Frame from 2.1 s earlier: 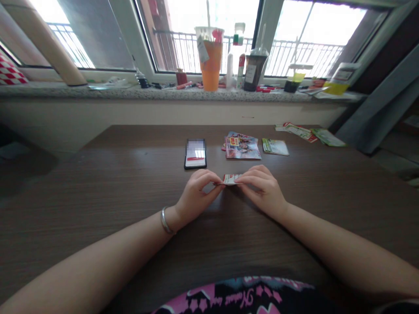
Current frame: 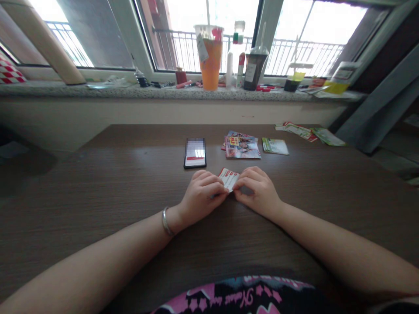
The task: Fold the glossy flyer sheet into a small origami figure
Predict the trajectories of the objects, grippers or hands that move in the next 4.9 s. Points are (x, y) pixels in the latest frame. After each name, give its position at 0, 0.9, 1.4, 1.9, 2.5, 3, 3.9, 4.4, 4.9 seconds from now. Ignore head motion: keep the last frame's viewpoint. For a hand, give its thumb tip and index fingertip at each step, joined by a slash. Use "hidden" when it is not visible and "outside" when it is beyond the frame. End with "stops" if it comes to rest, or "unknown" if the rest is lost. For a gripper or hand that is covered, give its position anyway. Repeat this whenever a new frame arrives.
left hand: (228, 191)/(225, 195) (216, 184)/(218, 184) (213, 183)/(217, 181) (210, 181)/(216, 175) (209, 177)/(214, 173) (208, 177)/(208, 170) (218, 201)/(226, 200) (219, 206)/(232, 203) (220, 207)/(234, 204)
right hand: (237, 188)/(235, 191) (243, 185)/(242, 188) (241, 186)/(240, 189) (240, 185)/(236, 180) (237, 193)/(234, 194) (238, 198)/(235, 199) (241, 193)/(236, 193) (239, 191)/(235, 191) (241, 189)/(237, 189)

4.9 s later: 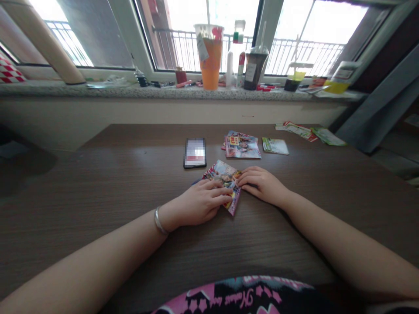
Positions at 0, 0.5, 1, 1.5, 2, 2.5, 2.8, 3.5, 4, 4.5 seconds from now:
left hand: (220, 206)/(234, 203) (220, 208)/(236, 200) (222, 210)/(238, 201) (220, 211)/(238, 201) (219, 214)/(236, 202) (222, 216)/(238, 201) stops
right hand: (241, 188)/(238, 187) (244, 188)/(240, 187) (240, 182)/(240, 179) (241, 180)/(240, 182) (241, 178)/(241, 178) (243, 176)/(243, 176) (246, 175)/(244, 176) (243, 176)/(244, 169) (243, 178)/(241, 176) (242, 181)/(242, 176)

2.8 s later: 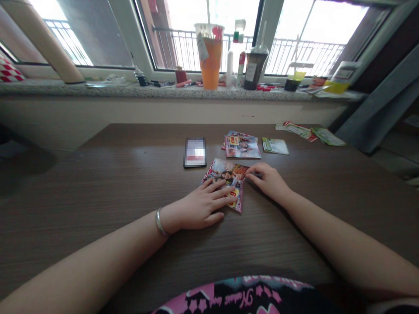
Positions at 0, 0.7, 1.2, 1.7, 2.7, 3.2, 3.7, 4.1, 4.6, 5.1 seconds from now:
colorful glossy flyer sheet: (226, 181) (226, 179) (226, 180) (226, 181) (226, 190) (224, 182) (225, 182) (225, 183) (225, 176) (227, 175)
right hand: (247, 175)/(245, 176) (244, 175)/(245, 169) (244, 178)/(242, 175) (243, 180)/(243, 175) (239, 187)/(235, 187) (237, 188)/(235, 179) (238, 186)/(234, 182) (238, 187)/(233, 185) stops

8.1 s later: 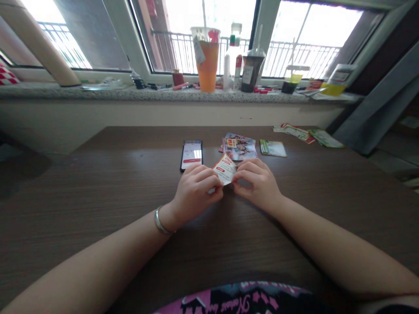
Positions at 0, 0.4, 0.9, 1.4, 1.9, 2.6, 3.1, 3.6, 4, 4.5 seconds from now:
colorful glossy flyer sheet: (225, 171) (224, 171) (225, 170) (231, 168) (230, 169) (226, 174) (224, 178) (223, 182) stops
left hand: (221, 184)/(219, 188) (220, 183)/(219, 188) (220, 184)/(219, 188) (216, 178)/(216, 178) (213, 173)/(214, 172) (216, 181)/(218, 173) (216, 184)/(218, 181) (219, 192)/(221, 192) (216, 199)/(228, 197) (218, 203)/(231, 203)
right hand: (234, 180)/(233, 182) (236, 179)/(234, 181) (235, 183)/(233, 184) (241, 180)/(241, 183) (238, 181)/(238, 184) (238, 179)/(236, 180) (236, 189)/(233, 192) (238, 189)/(234, 189) (237, 188)/(232, 191) (236, 188)/(230, 189)

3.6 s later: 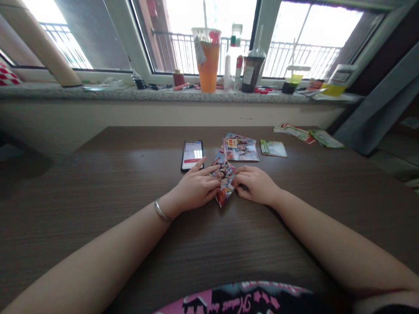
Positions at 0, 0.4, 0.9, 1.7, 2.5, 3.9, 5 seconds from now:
left hand: (220, 190)/(221, 190) (217, 197)/(229, 195) (218, 201)/(232, 201) (218, 206)/(235, 193) (221, 205)/(239, 196) (223, 205)/(234, 189) (226, 198)/(226, 162)
right hand: (238, 187)/(234, 188) (238, 186)/(233, 189) (237, 186)/(231, 188) (237, 179)/(236, 181) (238, 174)/(238, 172) (237, 174)/(240, 174) (235, 177)/(234, 177)

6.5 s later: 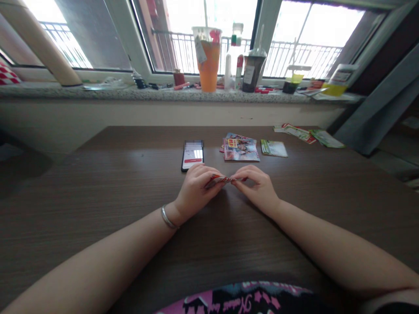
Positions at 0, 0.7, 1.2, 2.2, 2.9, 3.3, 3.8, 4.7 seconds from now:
left hand: (225, 183)/(224, 181) (224, 181)/(225, 181) (224, 182)/(224, 182) (223, 184)/(225, 185) (224, 183)/(225, 187) (224, 183)/(222, 188) (223, 184)/(221, 188) (216, 177)/(215, 178)

